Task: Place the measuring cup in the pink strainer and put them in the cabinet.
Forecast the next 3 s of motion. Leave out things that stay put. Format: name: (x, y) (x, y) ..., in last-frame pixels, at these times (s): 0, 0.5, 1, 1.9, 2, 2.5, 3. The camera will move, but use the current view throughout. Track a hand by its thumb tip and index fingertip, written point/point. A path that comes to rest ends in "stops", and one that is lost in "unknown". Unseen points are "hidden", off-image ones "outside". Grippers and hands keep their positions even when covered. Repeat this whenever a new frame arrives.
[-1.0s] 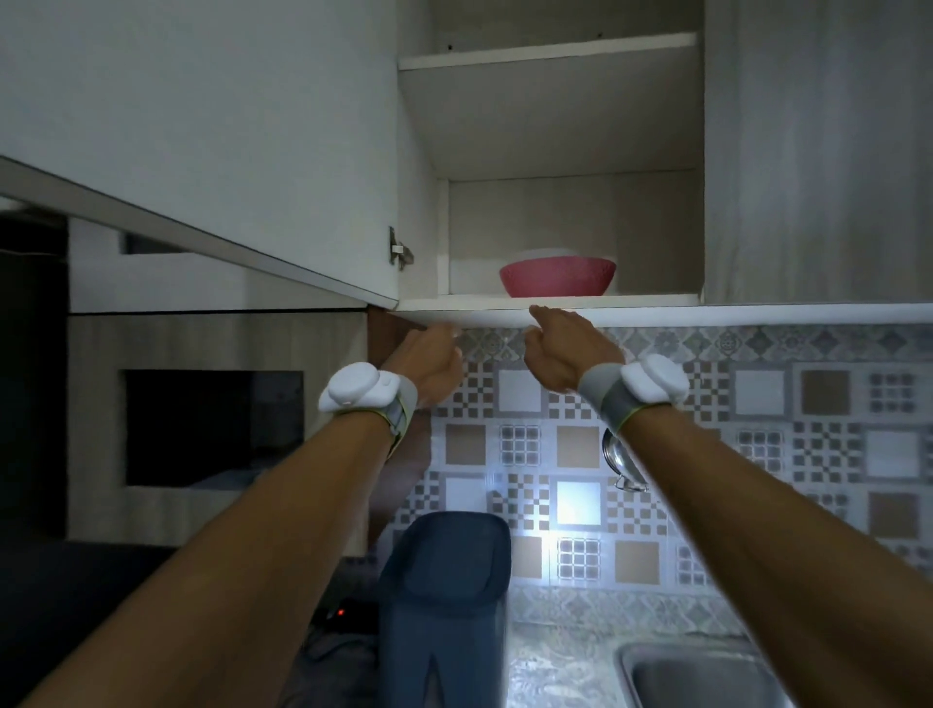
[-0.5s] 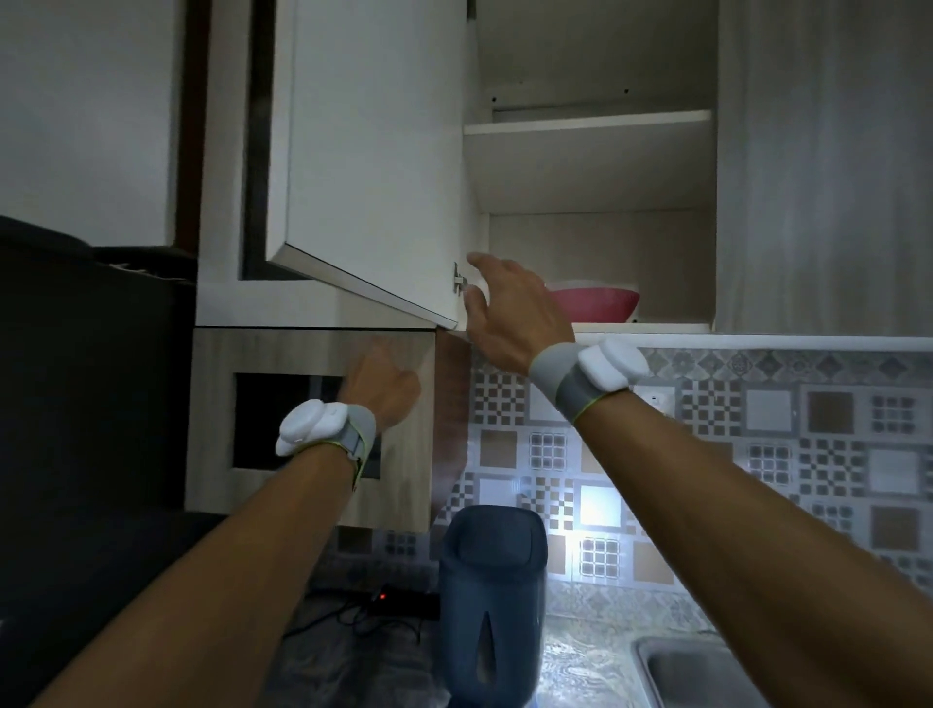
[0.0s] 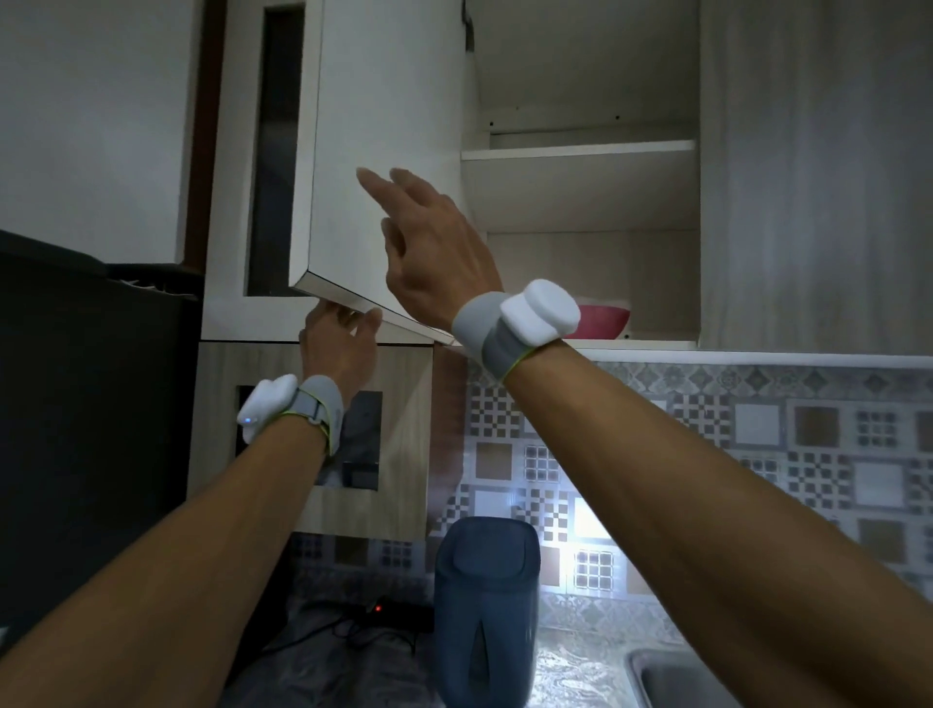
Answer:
light wood cabinet door: (382, 146) (482, 165) (567, 206) (579, 261) (577, 264) (577, 272) (580, 265)
left hand: (375, 308)/(366, 299) (472, 304)/(469, 284) (575, 334)/(585, 278) (613, 325)/(602, 292) (612, 326)/(602, 293) (610, 329)/(599, 298) (609, 345)/(597, 314)
right hand: (394, 218)/(366, 159) (483, 222)/(499, 168) (669, 267)/(652, 227) (659, 322)/(670, 290) (657, 323)/(668, 293) (648, 332)/(661, 304) (649, 350)/(657, 322)

